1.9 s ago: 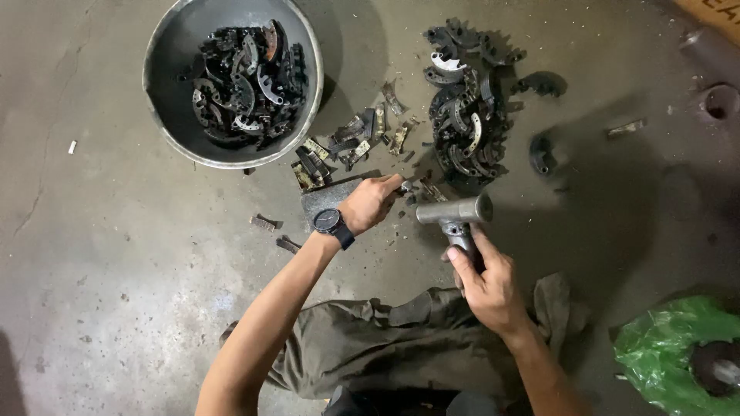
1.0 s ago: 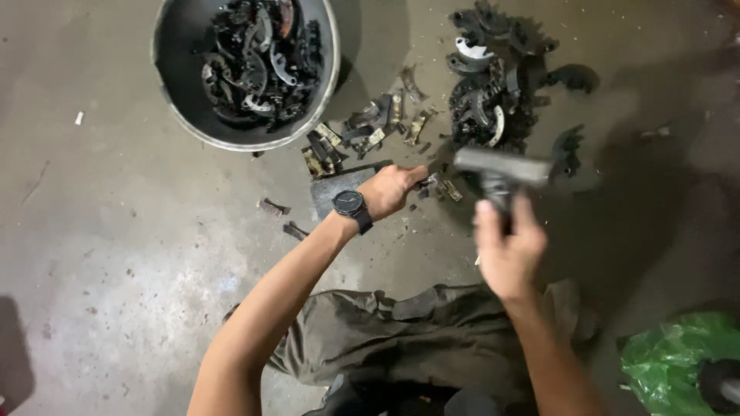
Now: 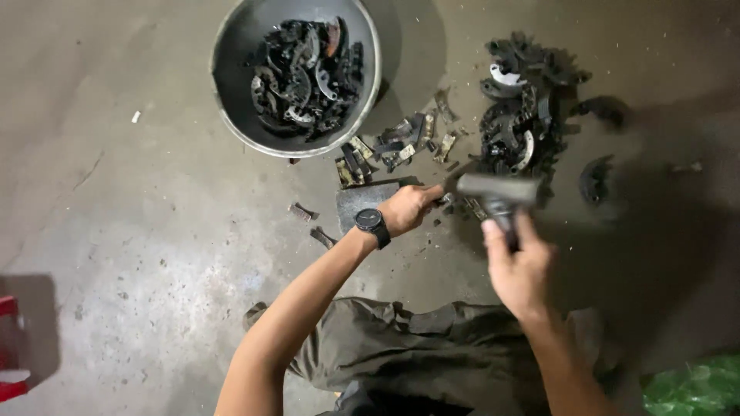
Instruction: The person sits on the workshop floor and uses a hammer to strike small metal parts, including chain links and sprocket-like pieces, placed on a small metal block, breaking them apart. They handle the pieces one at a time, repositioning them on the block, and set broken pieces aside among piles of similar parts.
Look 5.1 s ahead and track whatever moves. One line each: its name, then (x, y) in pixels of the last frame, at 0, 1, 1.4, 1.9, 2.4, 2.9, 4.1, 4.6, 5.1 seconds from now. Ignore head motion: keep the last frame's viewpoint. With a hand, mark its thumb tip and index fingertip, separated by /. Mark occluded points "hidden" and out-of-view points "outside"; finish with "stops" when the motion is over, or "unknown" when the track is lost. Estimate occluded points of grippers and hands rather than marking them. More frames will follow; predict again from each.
metal hammer: (498, 194) (485, 203) (471, 187) (469, 175) (476, 215) (482, 229) (464, 221) (474, 220) (488, 237)
steel chisel: (443, 200) (429, 179) (431, 182) (428, 188) (406, 184) (424, 204) (425, 211) (423, 213) (418, 239)
left hand: (428, 205)/(431, 198) (418, 187)/(414, 181) (416, 198)/(429, 180) (416, 203)/(424, 189) (406, 197)/(401, 189) (418, 210)/(420, 205) (412, 216)/(429, 205) (411, 218)/(428, 210) (416, 241)/(416, 232)
right hand: (489, 227)/(493, 212) (476, 234)/(487, 203) (469, 218)/(473, 198) (470, 209)/(475, 178) (470, 248)/(477, 223) (473, 260)/(489, 230) (459, 247)/(466, 227) (473, 248)/(477, 230) (481, 262)/(496, 237)

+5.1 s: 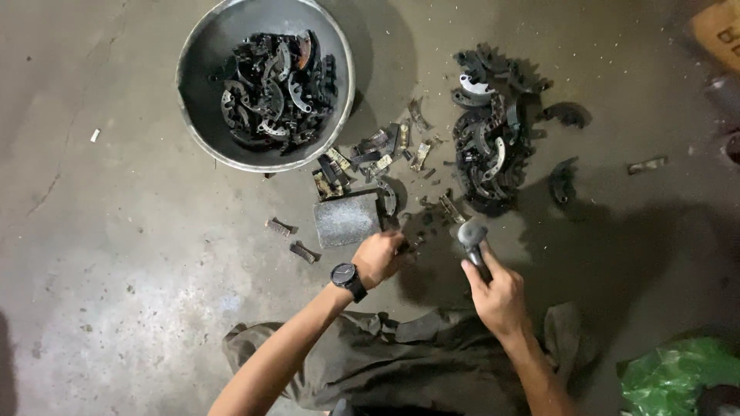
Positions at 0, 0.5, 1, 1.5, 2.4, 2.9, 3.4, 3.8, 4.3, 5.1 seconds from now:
metal hammer: (472, 239) (476, 256) (495, 249) (495, 249) (491, 248) (481, 230) (466, 226) (460, 199) (443, 198) (449, 193)
steel chisel: (405, 245) (406, 266) (406, 266) (421, 270) (393, 181) (408, 189) (413, 191) (420, 194) (410, 203) (402, 188)
dark curved clutch shoe: (387, 195) (395, 206) (402, 214) (401, 209) (398, 215) stops
left hand: (401, 248)/(401, 239) (382, 198)/(389, 190) (400, 230)/(401, 221) (408, 279)/(409, 259) (399, 195)/(393, 183) (407, 201)/(400, 192) (410, 203)/(407, 193) (411, 203)/(419, 193) (410, 205)/(407, 197) (405, 204)/(401, 196)
right hand: (466, 264)/(479, 239) (480, 280)/(487, 251) (450, 250)/(438, 251) (405, 208)/(411, 207) (506, 275)/(518, 256) (473, 257)/(473, 246) (462, 251)/(458, 247) (459, 220)/(461, 206) (438, 221)/(442, 203) (449, 219)/(449, 207)

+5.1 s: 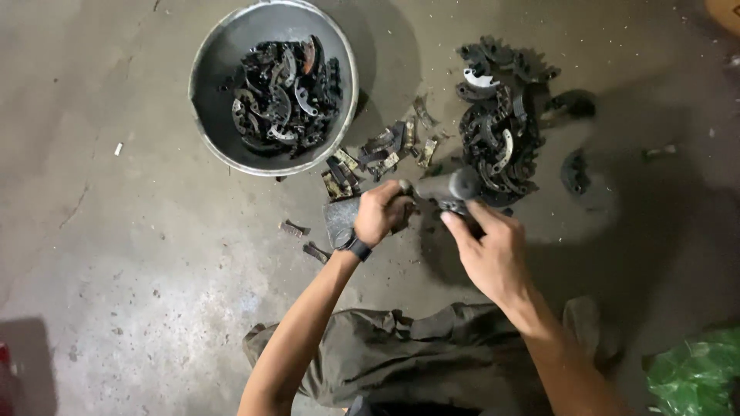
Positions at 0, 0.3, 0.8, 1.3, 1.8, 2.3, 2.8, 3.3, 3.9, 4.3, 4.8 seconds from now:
metal hammer: (451, 193) (454, 208) (483, 245) (479, 256) (490, 257) (512, 253) (505, 248) (509, 243) stops
steel chisel: (405, 187) (404, 184) (432, 263) stops
gray metal block: (346, 220) (346, 220) (346, 220) (346, 220) (342, 235) (371, 227) (390, 210) stops
dark curved clutch shoe: (405, 214) (405, 214) (394, 205) (360, 207) hidden hidden hidden hidden hidden hidden hidden
gray curved clutch shoe: hidden hidden hidden hidden hidden hidden hidden (449, 162) (396, 191) (315, 153) hidden
left hand: (409, 203)/(404, 195) (409, 198)/(397, 192) (404, 230)/(392, 221) (362, 219)/(364, 210) (342, 234)/(320, 201) (367, 259)/(354, 204) (421, 196)/(438, 176) (439, 187)/(449, 171) (381, 214)/(385, 215) (308, 186)/(311, 190) (391, 176)/(378, 153)
right hand: (452, 219)/(452, 206) (452, 233)/(455, 215) (479, 263)/(486, 247) (475, 272)/(484, 261) (486, 274)/(493, 262) (509, 272)/(521, 261) (502, 268)/(521, 256) (504, 260)/(513, 255) (504, 259)/(518, 252) (506, 263)/(520, 245) (506, 263)/(519, 240)

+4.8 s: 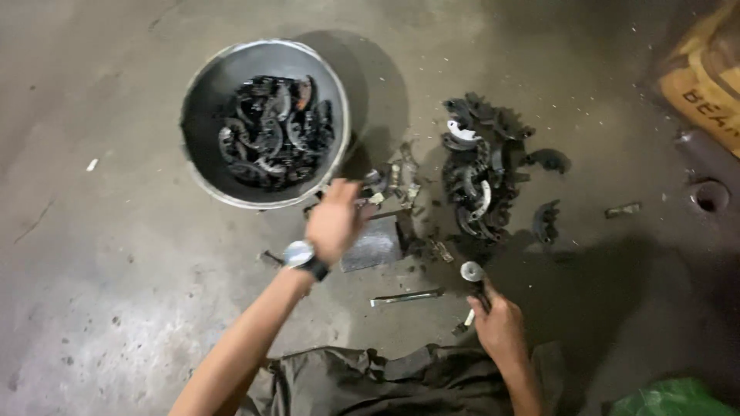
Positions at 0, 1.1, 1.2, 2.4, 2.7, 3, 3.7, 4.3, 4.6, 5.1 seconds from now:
metal hammer: (473, 278) (479, 273) (480, 274) (408, 223) (392, 247) (398, 244) (400, 217) (410, 202) (395, 209) (403, 230)
silver-sided curved clutch shoe: (483, 199) (394, 214) (374, 223) (362, 242) stops
left hand: (367, 211)/(356, 189) (391, 223)/(393, 225) (367, 233)/(366, 227) (378, 259)/(366, 248) (376, 256)/(366, 251) (376, 254)/(366, 250) (376, 258)/(365, 257) stops
right hand: (471, 299)/(482, 278) (477, 292)/(488, 281) (477, 293)/(487, 285) (409, 257)/(414, 229) (393, 265)/(397, 247) (393, 262)/(395, 247) (394, 244)/(398, 216) (404, 231)/(407, 218) (397, 236)/(407, 210) (403, 258)/(409, 234)

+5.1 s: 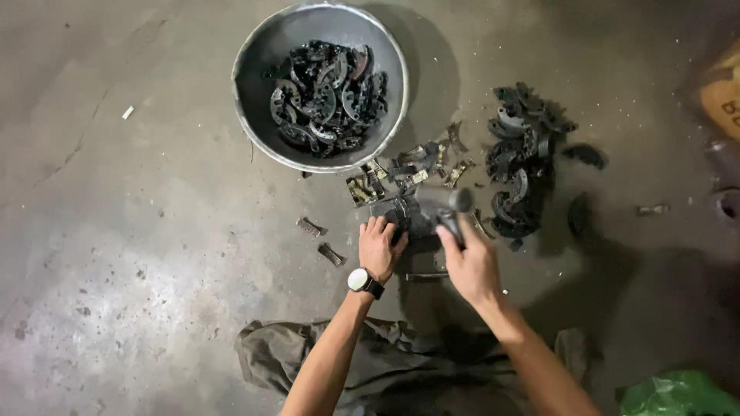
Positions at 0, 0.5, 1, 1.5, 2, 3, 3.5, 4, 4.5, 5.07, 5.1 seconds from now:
metal hammer: (444, 207) (450, 209) (446, 212) (441, 211) (470, 221) (413, 209) (454, 230) (465, 202) (493, 255) (475, 262) (476, 261)
silver-sided curved clutch shoe: (399, 215) (399, 216) (401, 216) (402, 219) (388, 219) (387, 236) (392, 236) (355, 230) (379, 118) stops
left hand: (405, 235)/(394, 234) (408, 234)/(395, 233) (408, 233)/(396, 232) (411, 235)/(398, 236) (391, 230)/(384, 223) (390, 246)/(386, 232) (387, 245)/(386, 228) (353, 236)/(342, 223) (426, 177)/(423, 135) (495, 174)/(479, 165) (495, 174)/(479, 165)
right hand: (443, 234)/(449, 212) (447, 232)/(451, 215) (444, 234)/(453, 218) (443, 237)/(446, 228) (468, 245)/(483, 218) (419, 233)/(422, 209) (456, 254)/(459, 236) (461, 223)/(467, 205) (487, 277)/(501, 266) (477, 286)/(486, 268) (477, 285)/(486, 267)

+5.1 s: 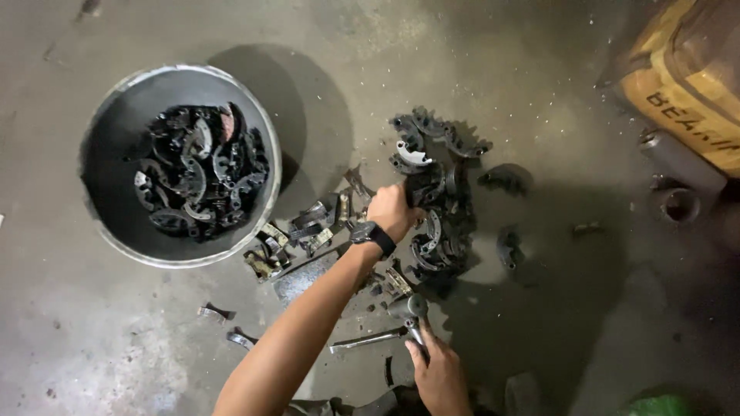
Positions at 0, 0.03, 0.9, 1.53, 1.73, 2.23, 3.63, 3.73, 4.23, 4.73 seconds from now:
metal hammer: (409, 312) (410, 310) (417, 300) (387, 300) (381, 304) (372, 289) (356, 262) (354, 263) (381, 280) (384, 271)
black curved clutch shoe: (421, 187) (420, 186) (317, 270) (324, 274) (324, 281) (323, 275) (327, 275) (325, 275) (309, 277) (317, 307)
left hand: (420, 210)/(403, 201) (420, 210)/(403, 201) (304, 298)/(314, 277) (319, 290)/(311, 276) (319, 289)/(312, 277) (324, 299)/(315, 287) (332, 299)/(322, 297) (332, 298)/(322, 295) (318, 298)/(308, 292) (291, 311)/(304, 325)
right hand: (410, 342)/(423, 316) (410, 341)/(423, 315) (419, 333)/(430, 305) (388, 335)/(400, 300) (385, 338)/(396, 305) (377, 321)/(387, 289) (356, 289)/(369, 264) (354, 297)/(363, 274) (379, 310)/(381, 295) (383, 297)/(383, 282)

